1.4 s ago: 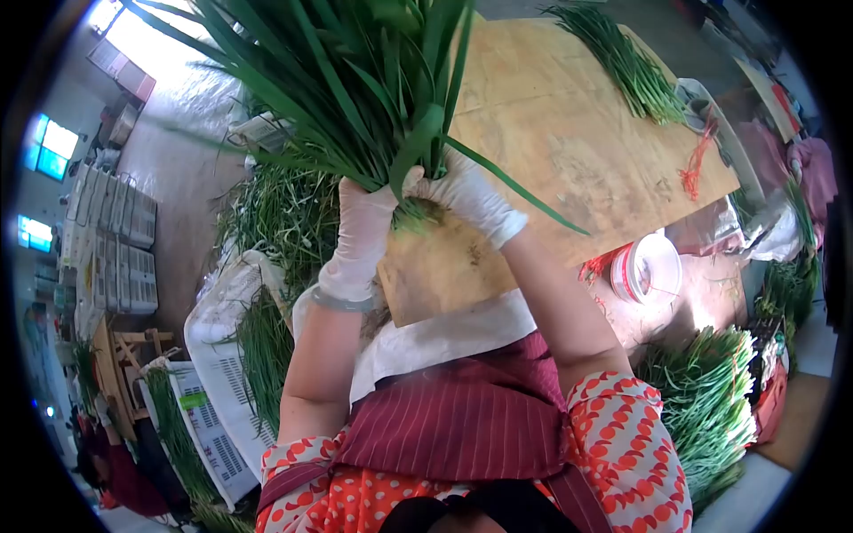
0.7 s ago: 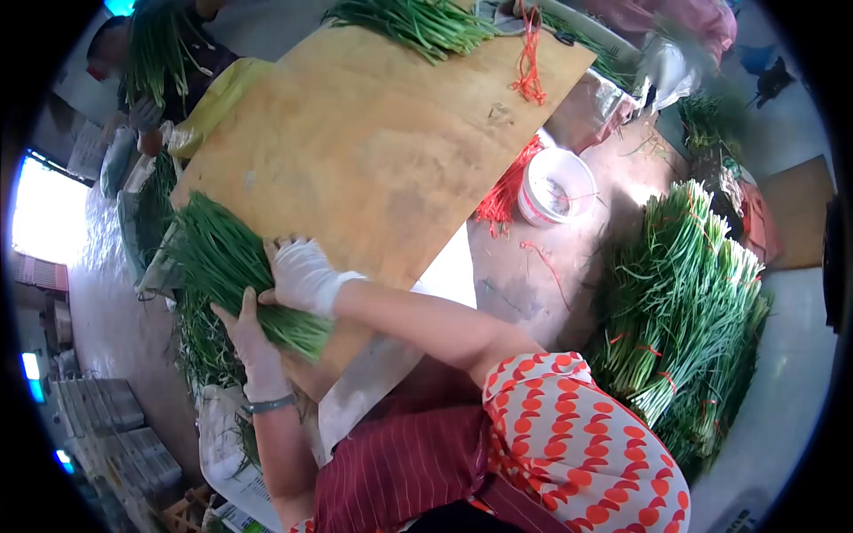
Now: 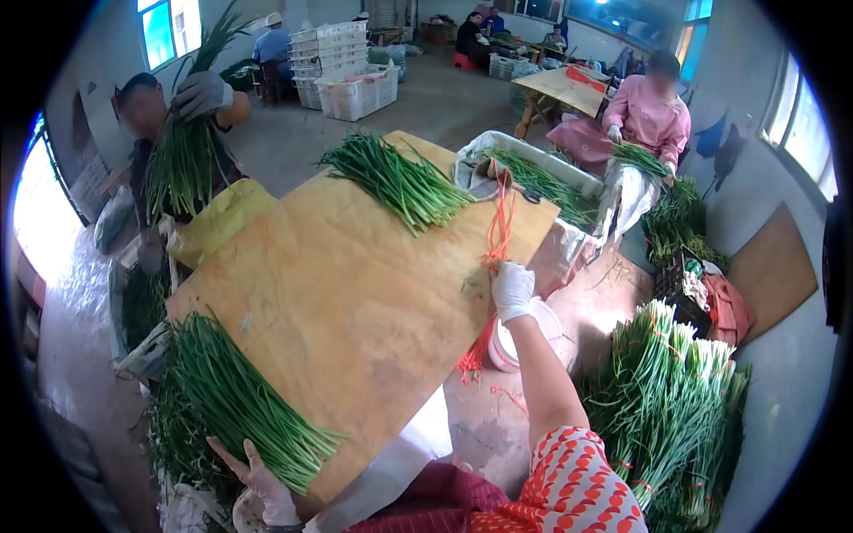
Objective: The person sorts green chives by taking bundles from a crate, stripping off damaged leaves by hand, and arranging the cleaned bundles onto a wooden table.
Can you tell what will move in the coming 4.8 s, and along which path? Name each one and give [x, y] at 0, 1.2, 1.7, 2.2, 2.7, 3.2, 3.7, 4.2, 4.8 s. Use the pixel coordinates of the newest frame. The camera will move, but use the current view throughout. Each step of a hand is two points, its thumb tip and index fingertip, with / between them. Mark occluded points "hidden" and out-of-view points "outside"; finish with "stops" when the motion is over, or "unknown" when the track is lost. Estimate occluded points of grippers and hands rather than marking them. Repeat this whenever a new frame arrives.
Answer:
bunch of green chives: [240, 400] [240, 400] [240, 400] [217, 411] [154, 443] [125, 411] [139, 425] [129, 455] [136, 439]
red tying string: [496, 247] [428, 287] [398, 334] stops
left hand: [244, 443]/[210, 437] [246, 444]/[212, 436] [241, 449]/[204, 442] [212, 435]/[219, 426] [158, 462]/[172, 442] [177, 458]/[159, 432] [217, 459]/[196, 436] [192, 476]/[174, 450] [223, 472]/[201, 450]
right hand: [493, 269]/[496, 267] [390, 339]/[391, 333] [309, 408]/[311, 393] [233, 461]/[242, 408] [200, 486]/[164, 420] [190, 469]/[169, 400] [214, 467]/[194, 411] [200, 482]/[161, 422] [221, 479]/[194, 430]

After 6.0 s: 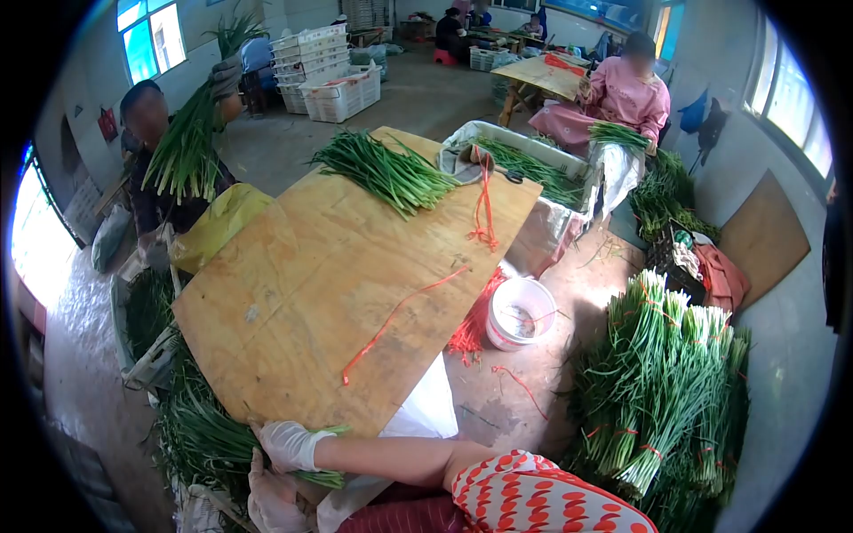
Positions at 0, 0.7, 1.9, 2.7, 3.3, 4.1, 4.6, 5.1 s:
bunch of green chives: [233, 440] [235, 438] [289, 284] [365, 290] [344, 301] stops
left hand: [254, 449]/[265, 434] [257, 448]/[268, 435] [317, 302]/[318, 288] [372, 329]/[364, 323] [229, 516]/[223, 506] outside outside outside
right hand: [281, 464]/[254, 414] [279, 468]/[257, 413] [327, 335]/[332, 276] [400, 325]/[413, 268] [393, 304]/[396, 256] outside outside outside

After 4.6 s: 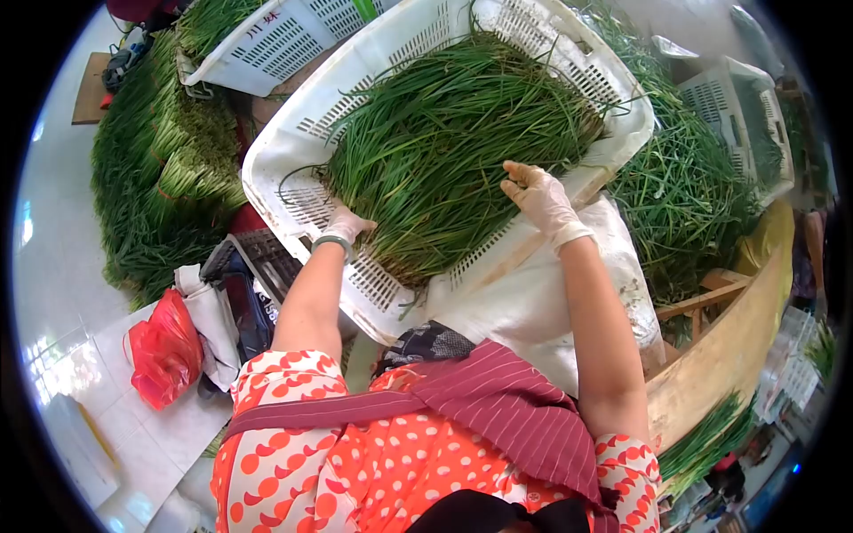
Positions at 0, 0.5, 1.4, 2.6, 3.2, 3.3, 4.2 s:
bunch of green chives: hidden [366, 174] [383, 192] [431, 163] [374, 215] [359, 216] [776, 313]
left hand: [372, 225]/[333, 196] [374, 198]/[348, 185] [394, 231]/[374, 214] [450, 231]/[446, 205] [382, 230]/[386, 224] [365, 235]/[374, 230] [761, 365]/[768, 334]
right hand: [506, 185]/[510, 165] [502, 193]/[503, 178] [500, 194]/[504, 181] [436, 196]/[434, 202] [391, 281]/[421, 228] [388, 283]/[409, 229] [713, 361]/[759, 354]

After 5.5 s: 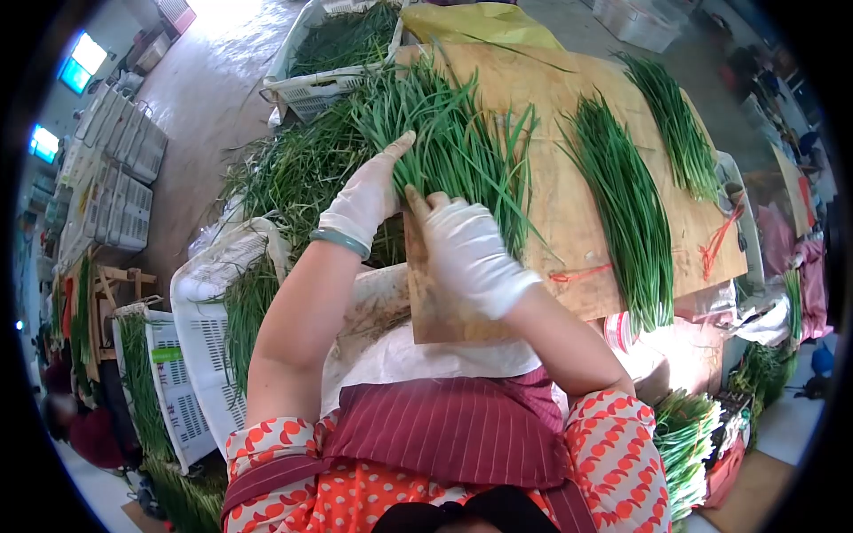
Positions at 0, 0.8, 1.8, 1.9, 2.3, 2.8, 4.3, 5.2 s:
bunch of green chives: [446, 160] [404, 145] [439, 77] [433, 62] [446, 65] [412, 80] [284, 192] [182, 188]
left hand: [413, 138]/[420, 149] [404, 121]/[385, 106] [465, 126]/[435, 73] [455, 91]/[415, 38] [478, 71]/[452, 23] outside [270, 187]/[271, 188] [93, 221]/[99, 198]
right hand: [442, 228]/[434, 179] [388, 166]/[403, 119] [434, 118]/[435, 83] [426, 116]/[428, 89] [421, 111]/[427, 49] [363, 98]/[403, 0] [408, 137]/[405, 120] [289, 230]/[292, 227]

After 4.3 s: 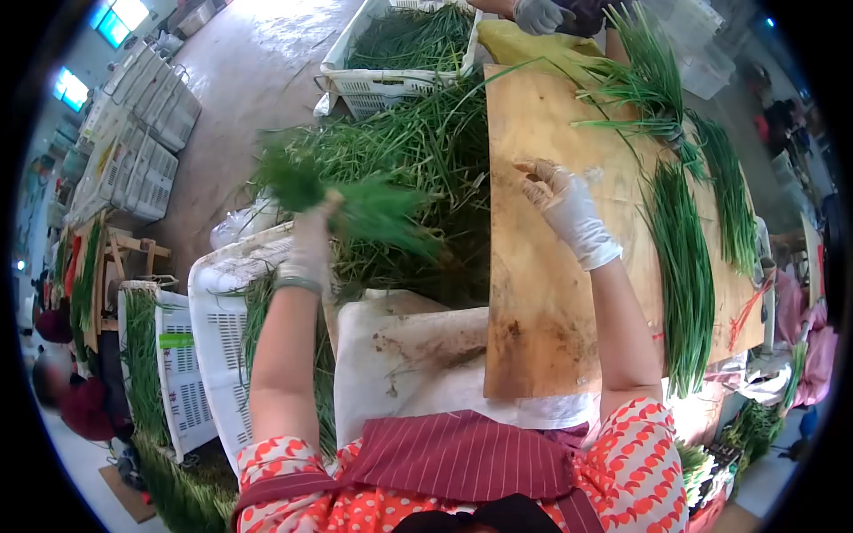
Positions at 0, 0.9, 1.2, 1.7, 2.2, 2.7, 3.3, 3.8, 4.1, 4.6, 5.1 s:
bunch of green chives: [349, 207] [235, 194] [206, 214] [186, 254] [172, 310] [170, 325] [175, 335] [180, 339] [172, 351] [164, 380] [178, 395]
left hand: [334, 198]/[334, 198] [107, 219]/[118, 189] [75, 244]/[80, 208] [64, 280]/[60, 252] [60, 349]/[50, 318] [75, 383]/[68, 361] [79, 390]/[62, 362] [78, 370]/[66, 342] [66, 392]/[55, 338] unknown
right hand: [522, 186]/[519, 164] [396, 287]/[392, 276] [429, 200]/[404, 169] [326, 291]/[318, 250] [315, 162]/[301, 120] [412, 148]/[400, 137] [394, 149]/[365, 156] [324, 265]/[312, 256] [423, 185]/[424, 181] [296, 313]/[293, 301] [281, 271]/[269, 257]

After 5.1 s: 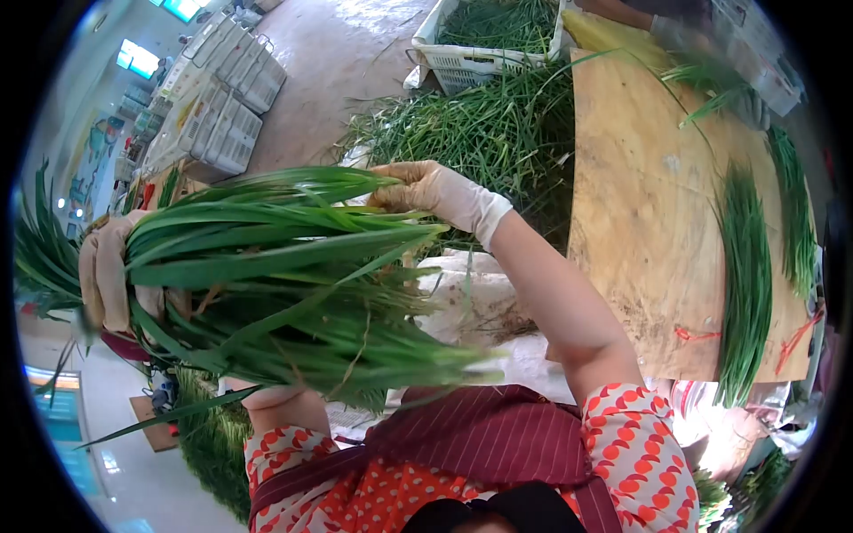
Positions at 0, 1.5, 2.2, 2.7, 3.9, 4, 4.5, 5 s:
bunch of green chives: [253, 273] [250, 236] [246, 250] [244, 243] [267, 239] [269, 231] [285, 223] [302, 211]
left hand: [107, 328]/[104, 329] [105, 273]/[95, 249] [103, 275]/[95, 254] [96, 277]/[92, 257] [109, 257]/[99, 232] [110, 244]/[104, 221] [137, 225]/[141, 183] [172, 207]/[171, 176]
right hand: [377, 192]/[364, 183] [379, 216]/[377, 173] [441, 189]/[442, 164] [438, 159]/[428, 155] [486, 159]/[488, 152] [457, 170]/[449, 161] [479, 153]/[455, 162] [510, 137]/[486, 141]

